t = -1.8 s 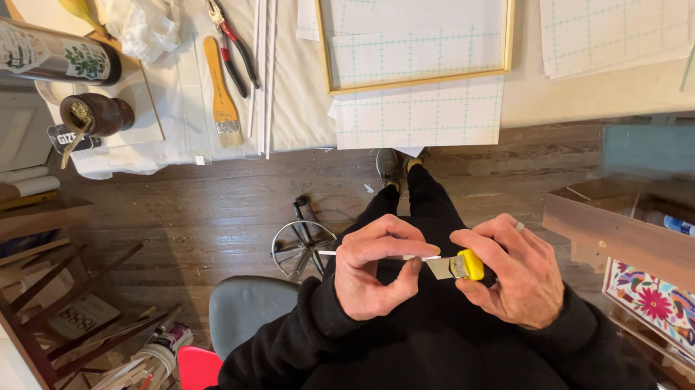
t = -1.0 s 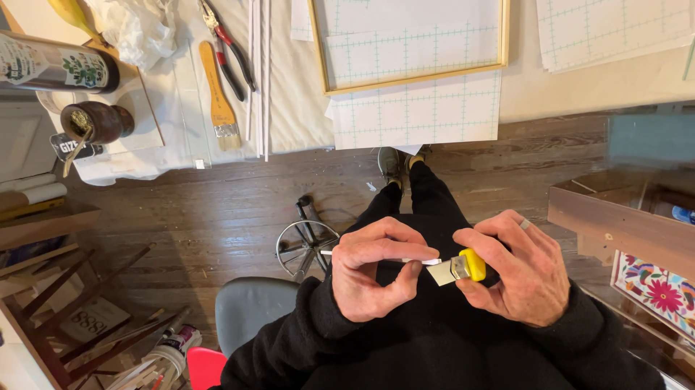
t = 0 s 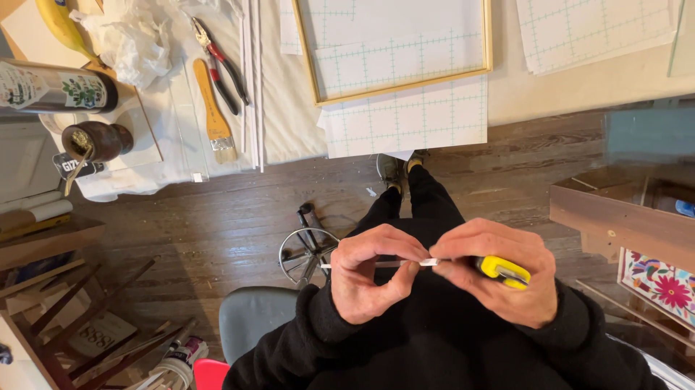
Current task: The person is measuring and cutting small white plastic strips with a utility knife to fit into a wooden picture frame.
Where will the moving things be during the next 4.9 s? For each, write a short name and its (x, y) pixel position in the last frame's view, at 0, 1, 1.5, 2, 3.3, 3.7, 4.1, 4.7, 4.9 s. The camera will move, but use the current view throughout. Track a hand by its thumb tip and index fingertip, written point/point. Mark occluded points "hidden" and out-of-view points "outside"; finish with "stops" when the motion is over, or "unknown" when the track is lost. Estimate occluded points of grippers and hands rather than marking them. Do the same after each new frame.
yellow and black utility knife: (504, 271) (506, 161) (504, 82) (490, 74) (485, 64) (489, 62) (493, 63) (483, 51) (480, 57)
thin white plastic strip: (382, 264) (378, 156) (386, 89) (377, 87) (384, 76) (386, 73) (391, 74) (387, 69) (386, 72)
left hand: (415, 268)/(418, 259) (464, 155)/(468, 137) (423, 89)/(430, 71) (415, 89)/(421, 72) (392, 86)/(396, 66) (313, 89)/(311, 81) stops
right hand: (439, 267)/(443, 250) (488, 153)/(485, 136) (484, 78)/(482, 70) (471, 74)/(469, 63) (464, 69)/(464, 61) (468, 70)/(466, 60) (472, 72)/(471, 59) (467, 60)/(476, 52) (475, 65)/(473, 53)

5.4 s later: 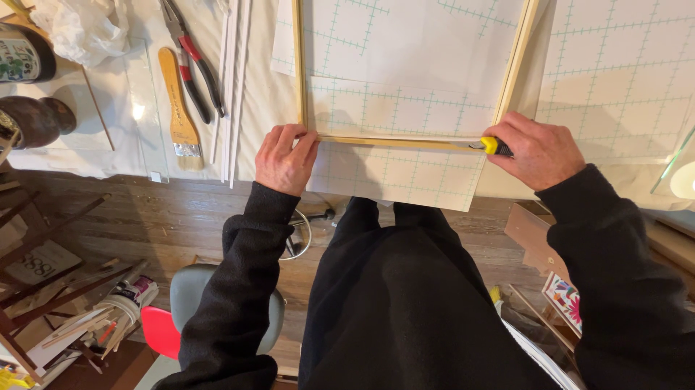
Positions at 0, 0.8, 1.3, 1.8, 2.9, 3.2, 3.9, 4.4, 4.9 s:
yellow and black utility knife: (493, 145) (515, 160) (511, 159) (511, 149) (500, 146) (498, 147) (508, 215) (517, 307) outside
thin white plastic strip: (399, 138) (407, 137) (405, 136) (405, 137) (404, 133) (405, 133) (377, 189) (414, 292) (440, 370)
left hand: (315, 141)/(313, 135) (328, 144)/(327, 126) (323, 142)/(326, 132) (323, 142)/(323, 133) (323, 142)/(322, 132) (324, 141)/(322, 132) (467, 186)/(477, 158) (451, 295)/(468, 278) outside
right hand: (487, 157)/(491, 138) (506, 156)/(491, 140) (497, 161)/(487, 141) (494, 150)/(492, 137) (493, 144)/(489, 130) (491, 146)/(489, 129) (501, 190)/(491, 167) (491, 291)/(494, 282) (488, 389)/(495, 386)

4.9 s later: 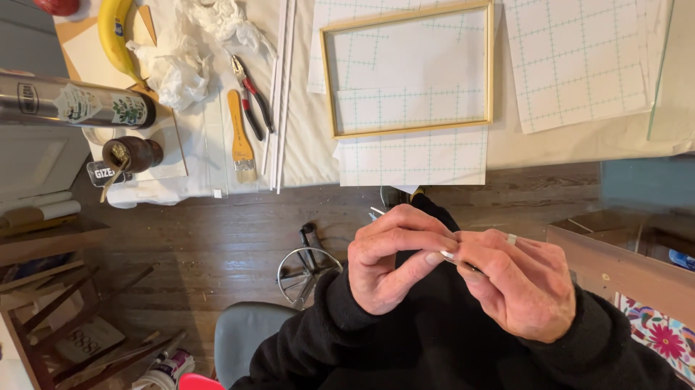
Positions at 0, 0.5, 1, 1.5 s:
yellow and black utility knife: (474, 269) (459, 285) (450, 313) (453, 310)
thin white plastic strip: (410, 232) (402, 243) (400, 234) (401, 233)
left hand: (443, 255)/(446, 245) (434, 271)/(437, 261) (430, 295)/(435, 281) (433, 296)/(435, 282)
right hand: (460, 259)/(461, 245) (445, 274)/(446, 256) (439, 296)/(445, 277) (439, 296)/(450, 277)

